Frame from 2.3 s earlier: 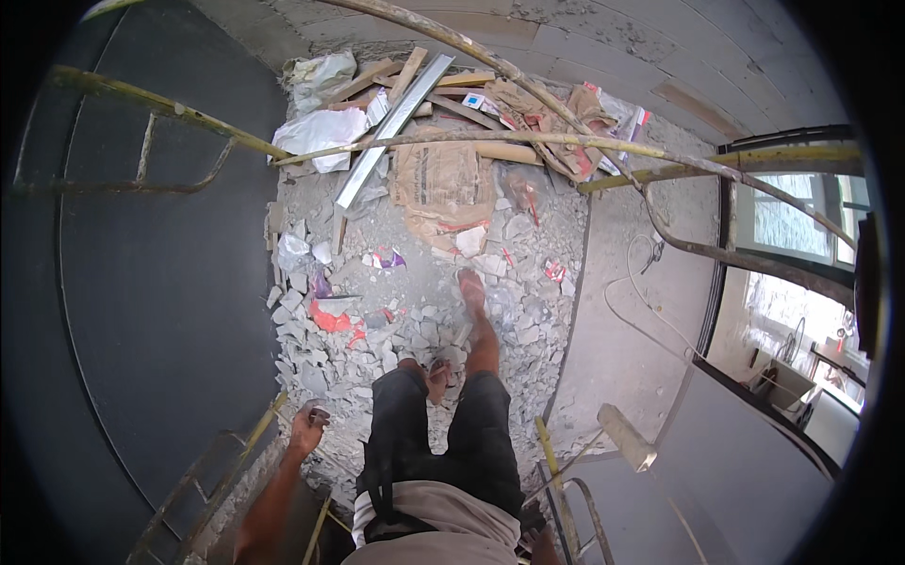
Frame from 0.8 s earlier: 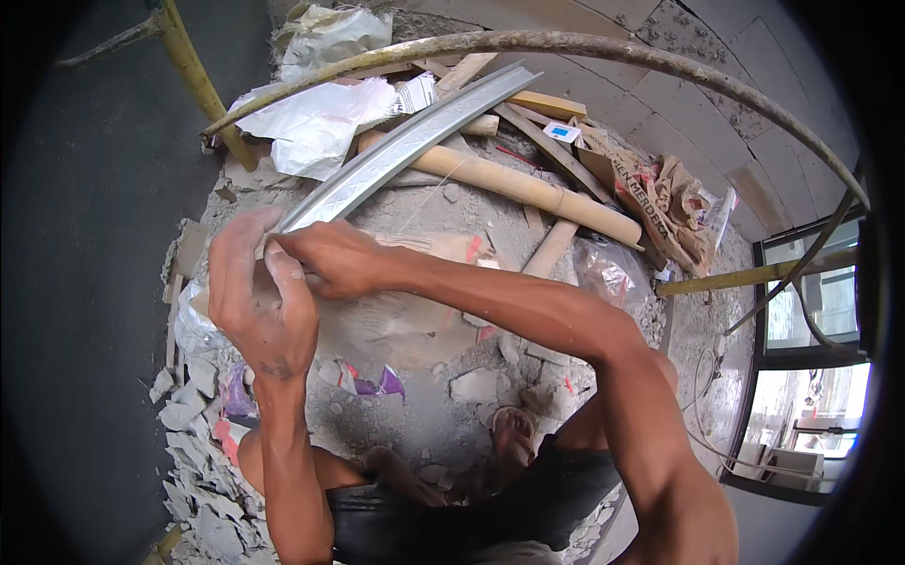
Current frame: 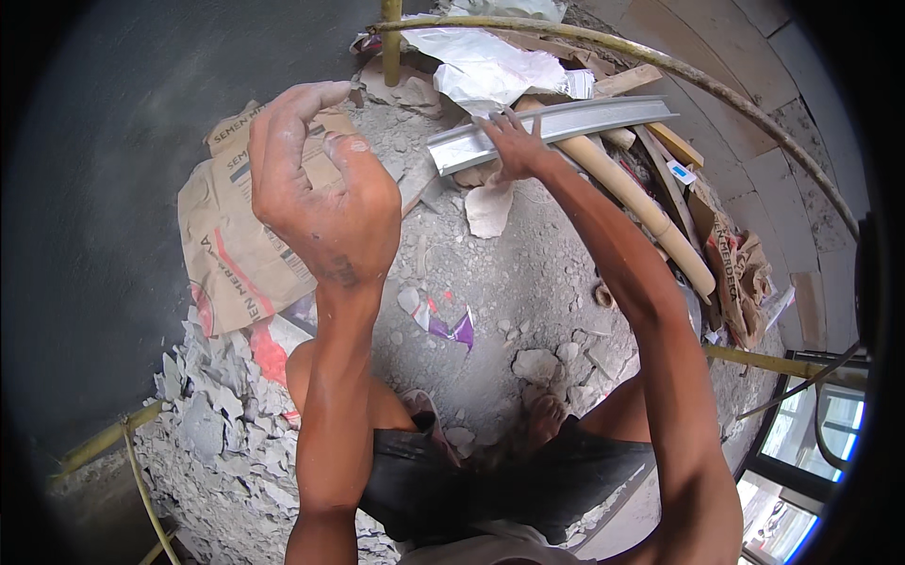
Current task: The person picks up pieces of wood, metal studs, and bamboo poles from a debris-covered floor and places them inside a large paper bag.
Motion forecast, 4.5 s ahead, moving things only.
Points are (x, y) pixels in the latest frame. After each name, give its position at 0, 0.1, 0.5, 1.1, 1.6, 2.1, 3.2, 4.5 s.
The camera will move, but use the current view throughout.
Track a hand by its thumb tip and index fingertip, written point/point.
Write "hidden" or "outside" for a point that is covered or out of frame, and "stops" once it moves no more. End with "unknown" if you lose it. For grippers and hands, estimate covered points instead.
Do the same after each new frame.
silver metal stud: (552, 124) (561, 130) (479, 205) (439, 255) (417, 251) (387, 145) (438, 234) (390, 266)
thick yellow bamboo pole: (629, 195) (629, 195) (629, 195) (620, 184) (616, 192) (525, 249) (477, 245) (477, 245)
brown cement bag with red logo: (733, 275) (733, 275) (733, 275) (733, 275) (733, 275) (733, 275) (717, 254) (232, 423)
left hand: (334, 146)/(337, 92) (337, 143)/(343, 89) (379, 155)/(391, 95) (404, 242)/(398, 192) (385, 323)/(370, 266) (329, 305)/(290, 235) (428, 252)/(418, 203) (261, 299)/(262, 303)
right hand: (479, 177)/(471, 119) (500, 177)/(481, 128) (359, 293)/(332, 272) (621, 222)/(633, 185) (621, 220)/(638, 192) (550, 263)/(555, 226) (779, 280)/(787, 279) (312, 356)/(291, 301)

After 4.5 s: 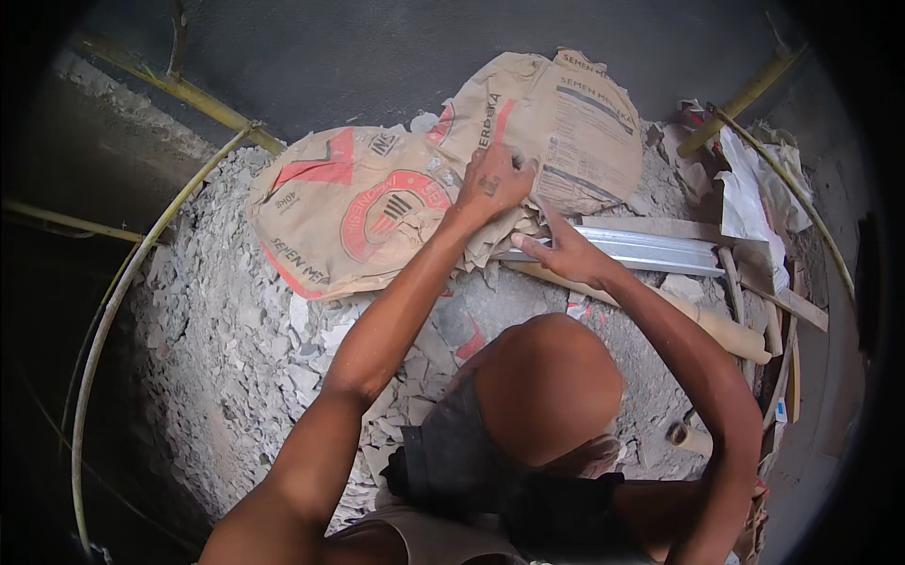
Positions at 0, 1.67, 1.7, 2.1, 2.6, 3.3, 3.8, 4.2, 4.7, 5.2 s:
silver metal stud: (622, 250) (622, 250) (622, 250) (622, 250) (622, 250) (622, 250) (622, 250) (571, 238) (507, 132) (553, 251)
brown cement bag with red logo: (375, 212) (460, 189) (468, 189) (459, 188) (459, 175) (426, 188) (416, 204) (201, 175) (270, 239) (299, 249)
left hand: (519, 167)/(507, 172) (432, 96)/(444, 81) (432, 99)/(444, 84) (408, 77)/(424, 61) (397, 53)/(415, 40) (396, 69)/(390, 64) (373, 92)/(374, 80) (104, 163)/(99, 152) (187, 172)/(187, 149) (337, 149)/(340, 139)
right hand: (507, 242)/(524, 196) (534, 208)/(537, 203) (546, 203)/(552, 196) (525, 185)/(511, 184) (513, 207)/(509, 196) (465, 246)/(460, 218) (522, 270)/(519, 222) (587, 266)/(591, 223) (637, 261)/(655, 203) (616, 296)/(627, 239)

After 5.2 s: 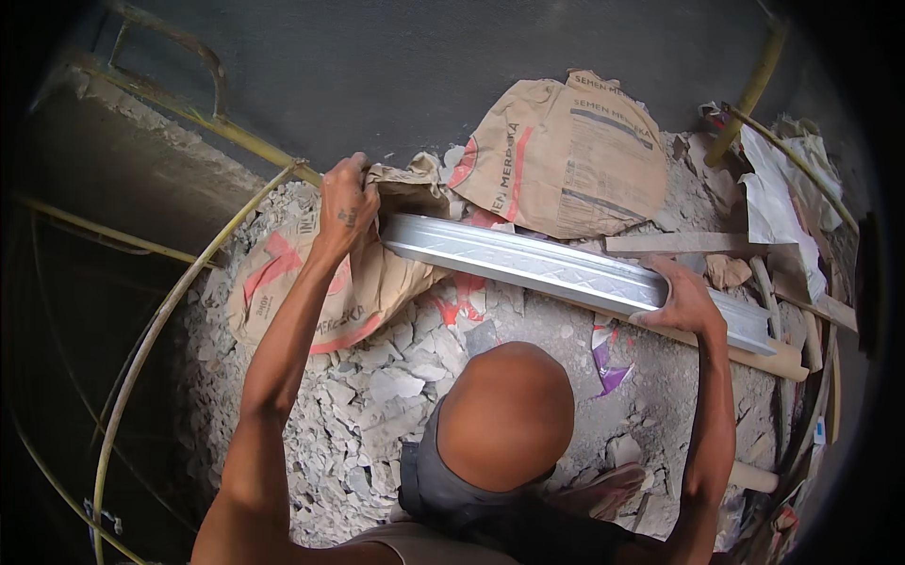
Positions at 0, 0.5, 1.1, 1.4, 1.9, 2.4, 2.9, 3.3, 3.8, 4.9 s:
silver metal stud: (573, 273) (561, 258) (623, 258) (638, 288) (601, 286) (630, 286) (647, 231) (640, 236) stops
thick yellow bamboo pole: (686, 336) (686, 336) (686, 336) (686, 336) (686, 336) (686, 336) (686, 336) (720, 338) (753, 335) (639, 265)
brown cement bag with red logo: (332, 268) (362, 248) (425, 211) (426, 213) (404, 223) (443, 250) (494, 230) (519, 234) (502, 221) (499, 232)
left hand: (368, 181)/(371, 173) (372, 146)/(373, 133) (493, 170)/(500, 148) (529, 204)/(540, 183) (484, 205)/(486, 186) (555, 244)/(563, 233) (500, 186)/(511, 171) (540, 230)/(571, 232) (552, 203)/(579, 172) (555, 182)/(544, 171)
right hand: (640, 317)/(652, 258) (634, 310)/(638, 253) (625, 288)/(646, 241) (582, 283)/(601, 233) (539, 271)/(563, 233) (549, 249)/(555, 221) (581, 206)/(584, 191) (647, 342)/(661, 305) (741, 373)/(763, 334) (625, 270)/(628, 240)

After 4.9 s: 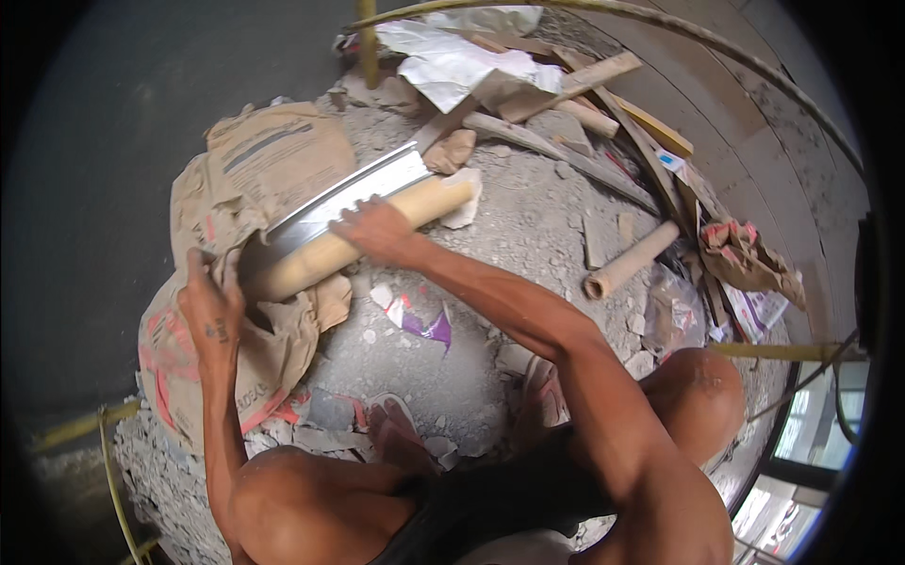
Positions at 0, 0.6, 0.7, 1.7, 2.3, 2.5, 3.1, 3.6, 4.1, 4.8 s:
thick yellow bamboo pole: (361, 237) (336, 251) (331, 276) stops
brown cement bag with red logo: (226, 346) (228, 345) (229, 347) (222, 366) (239, 351) (235, 363) (205, 375) (195, 379) (211, 368) (232, 350)
thinner pale bamboo pole: (632, 260) (632, 260) (632, 260) (558, 228) (548, 215) (636, 121) (401, 206) (413, 211) (366, 260) (309, 258)
left hand: (227, 259)/(211, 261) (232, 260)/(217, 246) (202, 257)/(192, 249) (239, 287)/(234, 275) (222, 294)/(215, 279) (220, 295)/(214, 278) (220, 279)/(211, 261) (226, 258)/(215, 238) (197, 271)/(189, 258) (192, 285)/(185, 268)
right hand: (362, 247)/(339, 224) (290, 304)/(278, 296) (285, 307)/(271, 297) (516, 246)/(513, 209) (617, 244)/(620, 210) (628, 174)/(643, 139) (466, 217)/(427, 167) (457, 226)/(427, 183) (430, 276)/(405, 237) (304, 266)/(299, 256)

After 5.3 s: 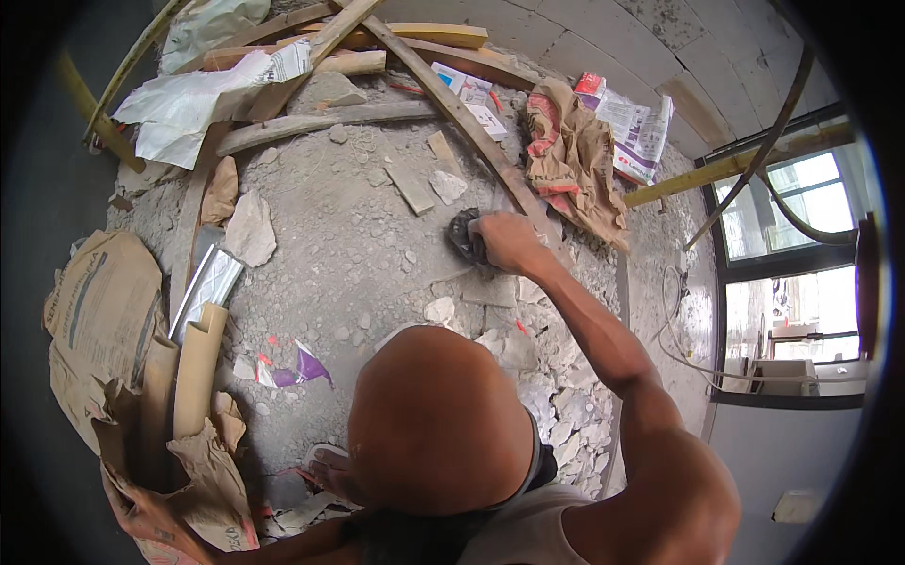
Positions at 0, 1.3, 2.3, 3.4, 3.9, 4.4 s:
brown cement bag with red logo: (177, 487) (169, 506) (177, 546) (173, 505) (177, 526) (181, 538)
long brown wooden plank: (460, 113) (507, 193) (306, 299) (186, 265) stops
light wooden plank: (311, 54) (311, 54) (311, 54) (296, 187) (430, 139) (196, 399)
left hand: (111, 472)/(103, 464) (113, 446)/(104, 442) (135, 460)/(119, 447) (174, 446)/(141, 423) (150, 455)/(129, 445) (150, 469)/(131, 457)
right hand: (490, 249)/(477, 239) (617, 305)/(627, 287) (403, 249)/(376, 210) (293, 229)/(325, 173) (452, 225)/(460, 204) (230, 354)/(195, 363)

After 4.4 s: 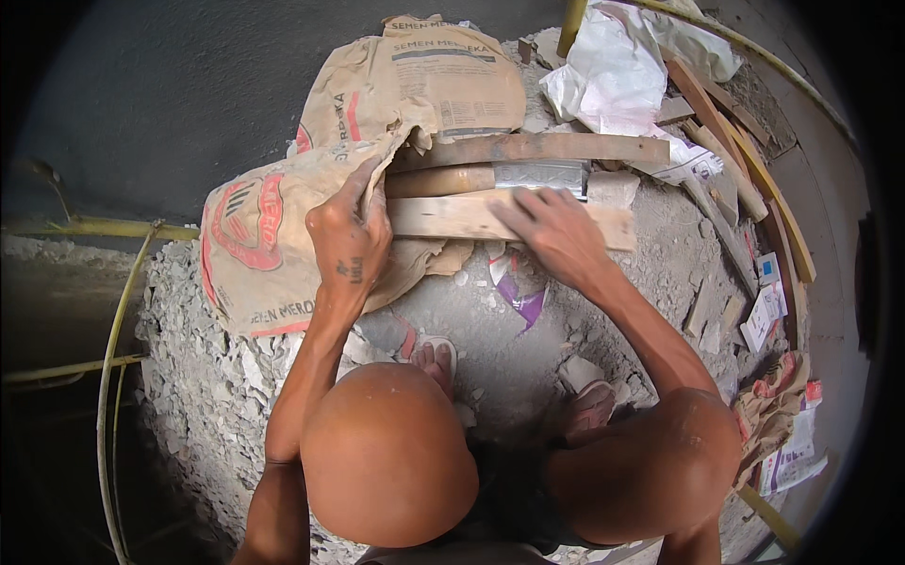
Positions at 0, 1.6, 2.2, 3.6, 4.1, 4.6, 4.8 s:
brown cement bag with red logo: (304, 240) (362, 215) (345, 216) (285, 244) (306, 233) (308, 222) (329, 209)
light wooden plank: (502, 219) hidden hidden (488, 200) hidden hidden hidden
weathered grey wooden plank: (724, 233) (694, 237) (718, 235) (550, 255) (436, 207) (487, 236) (487, 236)
left hand: (375, 186)/(376, 161) (395, 210)/(396, 188) (388, 215)/(392, 191) (366, 196)/(363, 166) (358, 207)/(358, 180) (351, 218)/(352, 191) (376, 260)/(380, 231)
right hand: (524, 231)/(502, 200) (685, 286)/(712, 278) (720, 325)/(737, 325) (623, 299)/(613, 233) (380, 241)/(383, 235) (431, 177)/(410, 172) (571, 129)/(559, 106)

